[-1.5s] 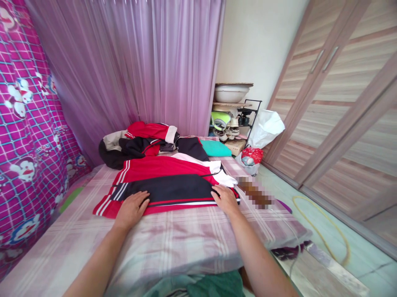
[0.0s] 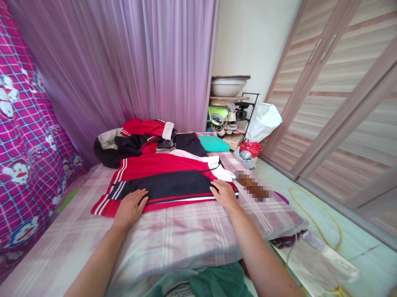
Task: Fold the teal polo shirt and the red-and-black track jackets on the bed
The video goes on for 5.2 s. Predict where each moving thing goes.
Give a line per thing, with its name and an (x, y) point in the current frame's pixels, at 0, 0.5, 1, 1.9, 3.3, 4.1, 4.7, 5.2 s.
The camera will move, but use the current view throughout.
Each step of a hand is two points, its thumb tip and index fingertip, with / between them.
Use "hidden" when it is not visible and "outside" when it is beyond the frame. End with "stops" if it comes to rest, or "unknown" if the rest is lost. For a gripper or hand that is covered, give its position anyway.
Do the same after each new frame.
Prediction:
right hand: (212, 187)/(209, 183) (212, 187)/(209, 183) (212, 187)/(210, 183) (236, 173)/(234, 171) unknown

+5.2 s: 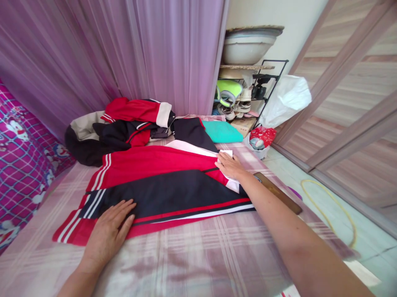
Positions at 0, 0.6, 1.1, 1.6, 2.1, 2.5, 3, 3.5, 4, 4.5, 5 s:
left hand: (134, 218)/(136, 204) (135, 216)/(138, 204) (135, 216)/(139, 205) (125, 204)/(126, 191) (122, 202)/(120, 188) (120, 201)/(119, 188) (121, 201)/(119, 188) (119, 204)/(116, 190) (151, 174)/(149, 166) (158, 179)/(156, 168) (158, 179)/(156, 169)
right hand: (214, 163)/(213, 155) (214, 163)/(213, 158) (190, 189)/(187, 180) (190, 188)/(187, 178) (189, 193)/(187, 181) (192, 193)/(189, 183) unknown

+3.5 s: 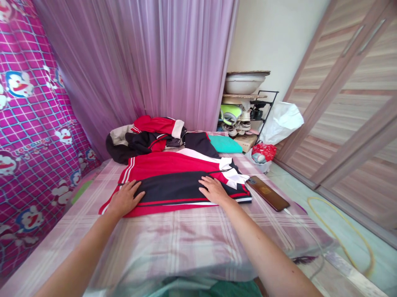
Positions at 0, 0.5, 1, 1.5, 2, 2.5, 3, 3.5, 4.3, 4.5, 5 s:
left hand: (143, 192)/(140, 182) (167, 172)/(166, 167) (171, 177)/(170, 170) (172, 177)/(170, 170) (173, 177)/(171, 170) (173, 176)/(171, 170) (174, 176)/(171, 170) (173, 176)/(171, 170) (174, 175)/(171, 169) (174, 176)/(171, 170) (160, 165)/(161, 164)
right hand: (201, 187)/(198, 181) (212, 150)/(214, 146) (209, 146)/(211, 144) (190, 155)/(187, 153) (184, 150)/(185, 151) (184, 153)/(183, 150) (185, 150)/(186, 149) (178, 157)/(178, 153) (174, 156)/(174, 153) stops

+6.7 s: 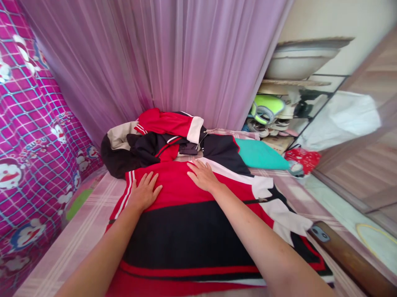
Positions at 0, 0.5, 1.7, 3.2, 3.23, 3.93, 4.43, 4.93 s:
red-and-black track jacket with white collar: (195, 205) (198, 204) (204, 218) (205, 231) (205, 230) (208, 246) (203, 226) (203, 229)
left hand: (160, 185)/(158, 174) (159, 185)/(157, 173) (134, 212)/(136, 200) (127, 217)/(114, 210) (128, 217)/(115, 210) (128, 229)/(126, 214) (137, 223)/(135, 212) (170, 237)/(168, 214)
right hand: (189, 173)/(189, 165) (226, 181)/(227, 173) (245, 208)/(242, 195) (303, 281)/(273, 251) (303, 280)/(273, 249) (283, 246)/(274, 243) (256, 221)/(251, 217) (215, 242)/(212, 217)

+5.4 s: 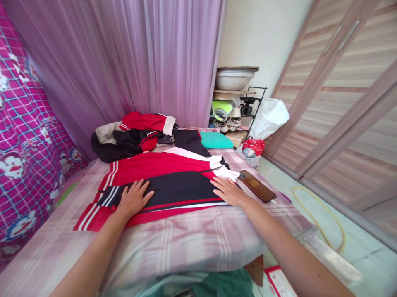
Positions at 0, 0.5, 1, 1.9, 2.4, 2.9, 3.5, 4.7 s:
left hand: (150, 192)/(148, 182) (151, 192)/(148, 182) (151, 193)/(148, 182) (151, 198)/(148, 186) (151, 197)/(148, 186) (151, 193)/(149, 187) (168, 183)/(167, 173) (168, 183)/(167, 173)
right hand: (212, 190)/(208, 182) (215, 190)/(211, 182) (215, 190)/(211, 182) (217, 196)/(213, 188) (217, 196)/(213, 188) (217, 183)/(214, 184) (193, 144)/(198, 138) unknown

